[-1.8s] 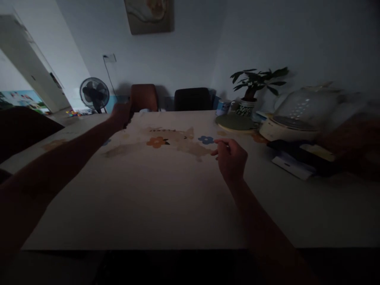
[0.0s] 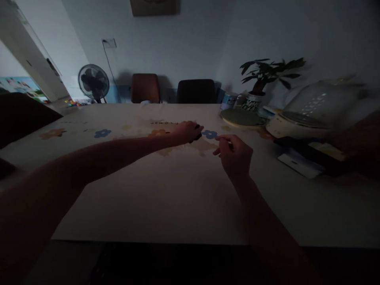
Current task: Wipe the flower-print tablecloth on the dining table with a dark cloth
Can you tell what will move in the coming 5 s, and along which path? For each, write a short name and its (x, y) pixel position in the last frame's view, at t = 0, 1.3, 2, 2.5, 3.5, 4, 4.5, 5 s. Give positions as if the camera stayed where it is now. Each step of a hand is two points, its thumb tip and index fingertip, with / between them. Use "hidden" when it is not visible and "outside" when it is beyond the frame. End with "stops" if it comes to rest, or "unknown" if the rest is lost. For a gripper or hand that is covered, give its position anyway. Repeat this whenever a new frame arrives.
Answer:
dark cleaning cloth: (195, 135) (157, 177) (88, 160) (65, 148) (86, 189) outside (73, 167) (76, 164)
left hand: (202, 124)/(197, 131) (160, 181)/(160, 182) (84, 168)/(92, 160) (70, 153)/(72, 154) (77, 206)/(90, 191) outside (75, 174)/(80, 163) (13, 188)/(18, 183)
right hand: (222, 140)/(215, 139) (217, 142)/(212, 141) (207, 149)/(204, 148) (207, 149)/(204, 148) unknown

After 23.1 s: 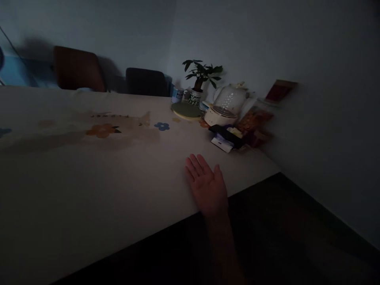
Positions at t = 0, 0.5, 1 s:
right hand: (214, 162)/(197, 155) (209, 161)/(210, 173) (213, 160)/(214, 183)

